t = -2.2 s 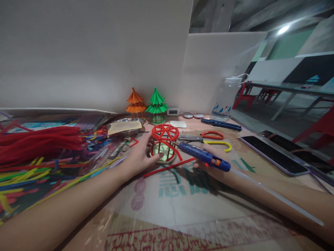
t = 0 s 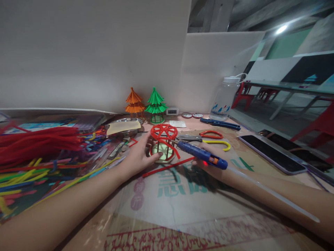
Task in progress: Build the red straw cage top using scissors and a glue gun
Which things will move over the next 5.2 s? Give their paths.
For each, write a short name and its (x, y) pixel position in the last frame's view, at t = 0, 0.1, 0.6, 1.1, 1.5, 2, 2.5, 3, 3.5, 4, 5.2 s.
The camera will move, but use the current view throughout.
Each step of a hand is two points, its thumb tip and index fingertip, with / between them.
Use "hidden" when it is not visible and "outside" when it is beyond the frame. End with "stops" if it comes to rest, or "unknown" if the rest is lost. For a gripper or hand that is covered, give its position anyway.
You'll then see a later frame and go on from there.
blue hot glue gun: (201, 154) (201, 154) (200, 154) (209, 136) (189, 110) (186, 118) stops
left hand: (161, 153)/(158, 133) (161, 153)/(157, 133) (161, 153)/(157, 133) (160, 151)/(158, 133) (160, 151)/(159, 135) (160, 152)/(158, 136) (159, 152)/(159, 137) (160, 152)/(161, 135) (158, 141)/(155, 127) (163, 139)/(160, 140) (158, 142)/(158, 146)
right hand: (190, 161)/(194, 158) (190, 161)/(194, 158) (191, 161)/(195, 159) (200, 143)/(200, 141) (187, 115)/(190, 119) (187, 123)/(189, 122) (190, 119)/(196, 121) (175, 149)/(173, 145) (180, 141)/(178, 139) (184, 139)/(180, 145) (176, 141)/(165, 139)

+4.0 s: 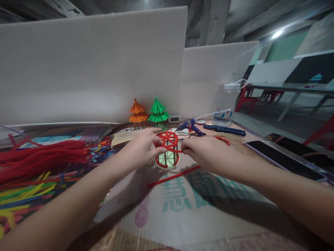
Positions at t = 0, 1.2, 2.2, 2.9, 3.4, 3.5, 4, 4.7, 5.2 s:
red pipe-cleaner cage: (168, 149) (166, 156) stops
left hand: (166, 149)/(163, 150) (161, 153)/(161, 157) (168, 154)/(167, 151) (168, 155)/(169, 152) (165, 153)/(170, 153) (166, 154)/(169, 154) (168, 157)/(170, 154) (155, 137)/(158, 140) (155, 140)/(151, 139)
right hand: (187, 149)/(184, 155) (179, 151)/(168, 149) (176, 154)/(171, 156) (175, 155)/(170, 155) (176, 153)/(169, 154) (176, 153)/(169, 154) stops

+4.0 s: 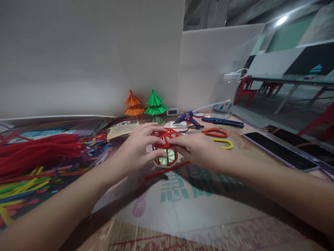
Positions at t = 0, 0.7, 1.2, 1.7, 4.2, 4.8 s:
red pipe-cleaner cage: (165, 148) (165, 147) (166, 147) (166, 147) (159, 138) (168, 147)
scissors with red and yellow handles: (212, 137) (212, 137) (212, 137) (212, 137) (208, 131) (188, 133)
left hand: (165, 149)/(167, 147) (151, 128)/(154, 132) (151, 132)/(147, 131) (151, 127)/(150, 137) (159, 147)/(157, 140) (165, 156)/(163, 145)
right hand: (173, 146)/(166, 147) (174, 145)/(167, 144) (176, 146)/(168, 147) (176, 146)/(169, 147) (201, 136)/(199, 125) (191, 140)/(183, 127)

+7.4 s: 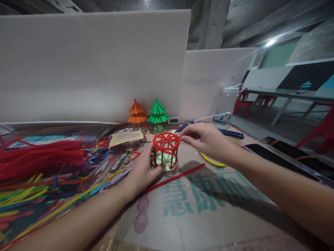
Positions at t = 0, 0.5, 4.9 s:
blue hot glue gun: (186, 125) (189, 128) (199, 153)
short red pipe-cleaner offcut: (180, 139) (210, 175) (210, 175)
left hand: (163, 164)/(161, 143) (164, 160)/(149, 133) (162, 161)/(160, 142)
right hand: (183, 138)/(182, 140) (197, 132)/(197, 129) (192, 158)/(198, 160)

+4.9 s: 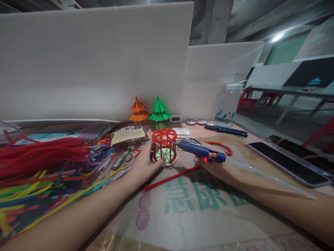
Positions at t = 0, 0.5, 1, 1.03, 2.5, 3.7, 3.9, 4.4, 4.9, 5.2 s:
blue hot glue gun: (201, 151) (200, 151) (190, 117) (189, 118) (195, 125) stops
left hand: (164, 158)/(161, 140) (164, 158)/(161, 141) (162, 157)/(159, 140) (162, 157)/(159, 140) (164, 141)/(165, 139) (165, 147)/(165, 146) (165, 146)/(163, 146) (167, 147)/(163, 147) (168, 147)/(164, 146) (168, 148)/(168, 146)
right hand: (194, 156)/(200, 158) (193, 157)/(200, 159) (188, 124)/(191, 123) (189, 123)/(191, 123) (176, 139)/(168, 139) (173, 143)/(169, 144) (171, 143)/(170, 146) (171, 143)/(170, 147) (169, 148)/(170, 150) (170, 149)/(169, 150)

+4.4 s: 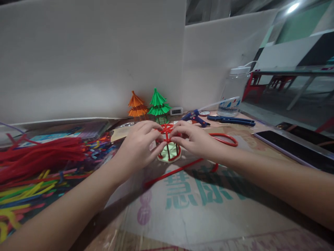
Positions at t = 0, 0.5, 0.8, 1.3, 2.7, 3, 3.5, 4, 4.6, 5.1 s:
left hand: (165, 142)/(162, 142) (166, 142)/(163, 141) (167, 142)/(167, 141) (167, 142)/(166, 143) (165, 140)/(165, 140) (151, 120)/(153, 117) (150, 119)/(151, 129) (154, 127)/(162, 129) (152, 124)/(154, 133) (164, 142)/(158, 143)
right hand: (171, 138)/(169, 141) (168, 143)/(169, 145) (170, 143)/(168, 145) (170, 143)/(167, 140) (174, 150)/(174, 155) (175, 148)/(177, 154) (177, 143)/(178, 148) stops

